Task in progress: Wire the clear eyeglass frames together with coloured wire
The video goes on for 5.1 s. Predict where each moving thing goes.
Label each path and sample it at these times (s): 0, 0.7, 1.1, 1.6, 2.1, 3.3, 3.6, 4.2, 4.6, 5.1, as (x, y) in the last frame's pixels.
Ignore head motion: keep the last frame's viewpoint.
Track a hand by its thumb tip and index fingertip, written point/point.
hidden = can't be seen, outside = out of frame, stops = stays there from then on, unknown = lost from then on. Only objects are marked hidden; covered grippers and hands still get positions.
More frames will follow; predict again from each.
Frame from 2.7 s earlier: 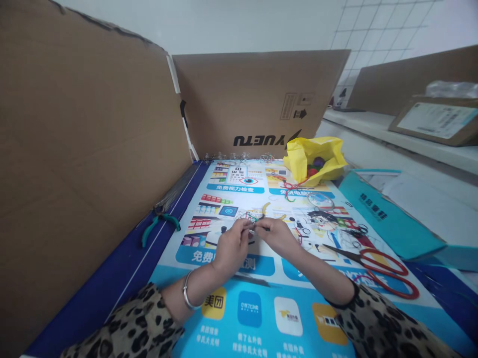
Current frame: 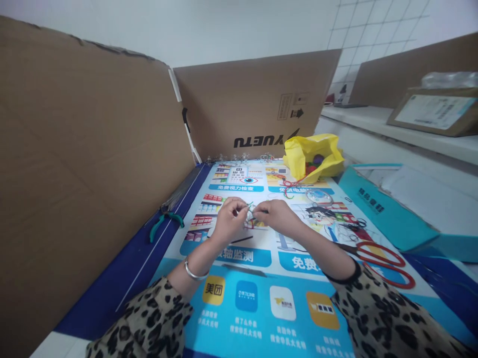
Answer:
silver wire frame assembly with green wire: (250, 216) (243, 214) (245, 217) (247, 218) (244, 220) (242, 214) (242, 224) (242, 227) (243, 214) (244, 213)
left hand: (246, 209)/(248, 212) (240, 203)/(237, 207) (244, 209)/(239, 210) (247, 215)/(245, 217) (244, 218)/(243, 221) (238, 214)/(238, 215) (236, 212)/(240, 215) (236, 211)/(241, 214) (226, 211)/(230, 210) (239, 219)/(240, 216)
right hand: (257, 214)/(254, 219) (249, 211)/(251, 215) (249, 214)/(251, 217) (250, 214)/(251, 217) (245, 215)/(245, 219) (247, 211)/(245, 214) (246, 210)/(240, 210) (247, 215)/(246, 217) (252, 210)/(251, 211) (252, 212)/(251, 212)

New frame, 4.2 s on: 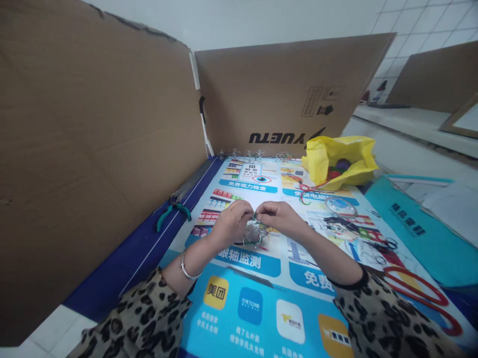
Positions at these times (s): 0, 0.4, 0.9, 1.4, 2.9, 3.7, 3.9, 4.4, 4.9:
silver wire frame assembly with green wire: (253, 231) (254, 217) (256, 216) (255, 213) (256, 213) (257, 213) (257, 213) (253, 215) (252, 215)
left hand: (248, 213)/(252, 216) (237, 210)/(240, 210) (250, 221)/(251, 218) (246, 215)/(248, 214) (245, 212)/(249, 211) (247, 212)/(250, 213) (246, 213)/(250, 214) (243, 207)/(245, 210) (250, 213)/(244, 216)

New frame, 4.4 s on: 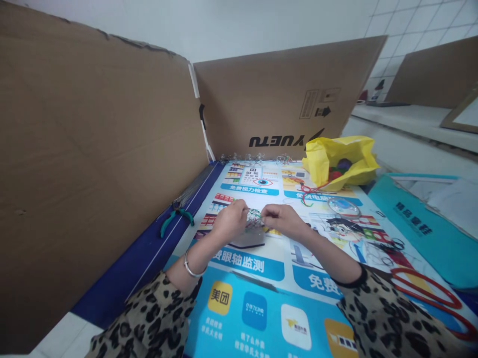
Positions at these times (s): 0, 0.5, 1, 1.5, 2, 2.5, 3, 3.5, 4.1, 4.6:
left hand: (244, 211)/(246, 214) (251, 217)/(245, 220) (250, 217)/(249, 219) (246, 220)/(253, 222) (244, 220)/(252, 225) (243, 224)/(251, 233) (250, 223)/(248, 223) stops
right hand: (266, 222)/(263, 224) (261, 226)/(261, 230) (260, 222)/(260, 223) (259, 222)/(257, 225) (256, 221)/(255, 228) (259, 224)/(251, 223) (258, 224)/(253, 221) (259, 219)/(256, 221) (261, 218)/(258, 216) (261, 222)/(264, 226)

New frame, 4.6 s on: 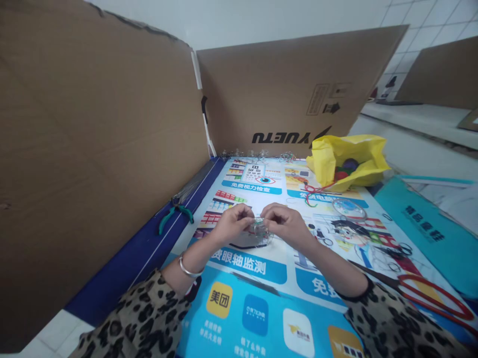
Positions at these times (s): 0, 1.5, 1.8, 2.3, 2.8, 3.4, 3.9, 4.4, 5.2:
left hand: (253, 220)/(251, 221) (256, 220)/(256, 222) (259, 216)/(259, 217) (257, 222)/(260, 225) (255, 223)/(256, 224) (258, 227)/(262, 228) (259, 227)/(263, 228) (258, 227)/(259, 229) (256, 227)/(259, 230)

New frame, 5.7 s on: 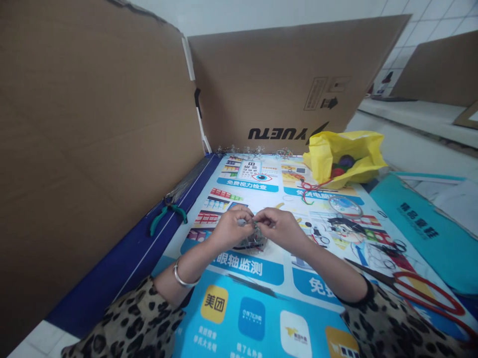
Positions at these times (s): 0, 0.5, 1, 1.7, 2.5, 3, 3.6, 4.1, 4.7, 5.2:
silver wire frame assembly with green wire: (253, 236) (253, 236) (250, 236) (250, 235) (251, 236) (251, 236) (249, 235) (246, 233) (244, 222) (246, 224)
left hand: (251, 226)/(254, 228) (252, 224)/(254, 227) (250, 223)/(255, 226) (245, 222)/(248, 225) (251, 224)/(253, 223) (251, 223)/(250, 228) (249, 216)/(247, 224) (243, 212)/(245, 218) (233, 203)/(236, 206) (232, 201)/(234, 205)
right hand: (263, 227)/(255, 224) (263, 225)/(257, 227) (260, 224)/(254, 227) (258, 226)/(256, 229) (258, 225)/(257, 228) (258, 225)/(257, 228) (258, 227)/(257, 229) (258, 234)/(255, 236) (256, 227)/(254, 218) (256, 232)/(250, 218)

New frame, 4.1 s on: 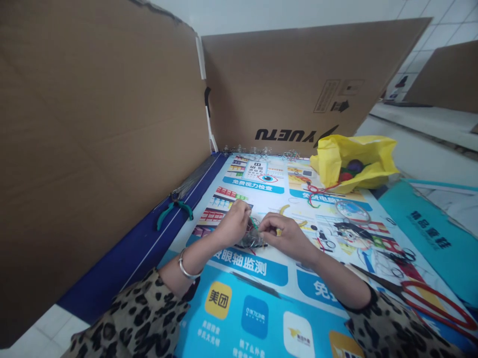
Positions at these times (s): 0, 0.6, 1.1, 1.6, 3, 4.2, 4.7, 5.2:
silver wire frame assembly with green wire: (252, 232) (250, 221) (252, 224) (257, 218) (258, 220) (255, 222) stops
left hand: (249, 212)/(251, 217) (240, 201)/(243, 205) (239, 199)/(241, 204) (252, 215)/(252, 213) (247, 218)/(237, 215) (239, 218)/(242, 214) (244, 223)/(247, 215) (244, 234)/(250, 228)
right hand: (264, 234)/(261, 236) (262, 227)/(260, 218) (262, 231)/(256, 218) (267, 218)/(268, 206) (277, 228)/(268, 210) (273, 229)/(266, 214) (274, 226)/(266, 218) (274, 227)/(263, 221)

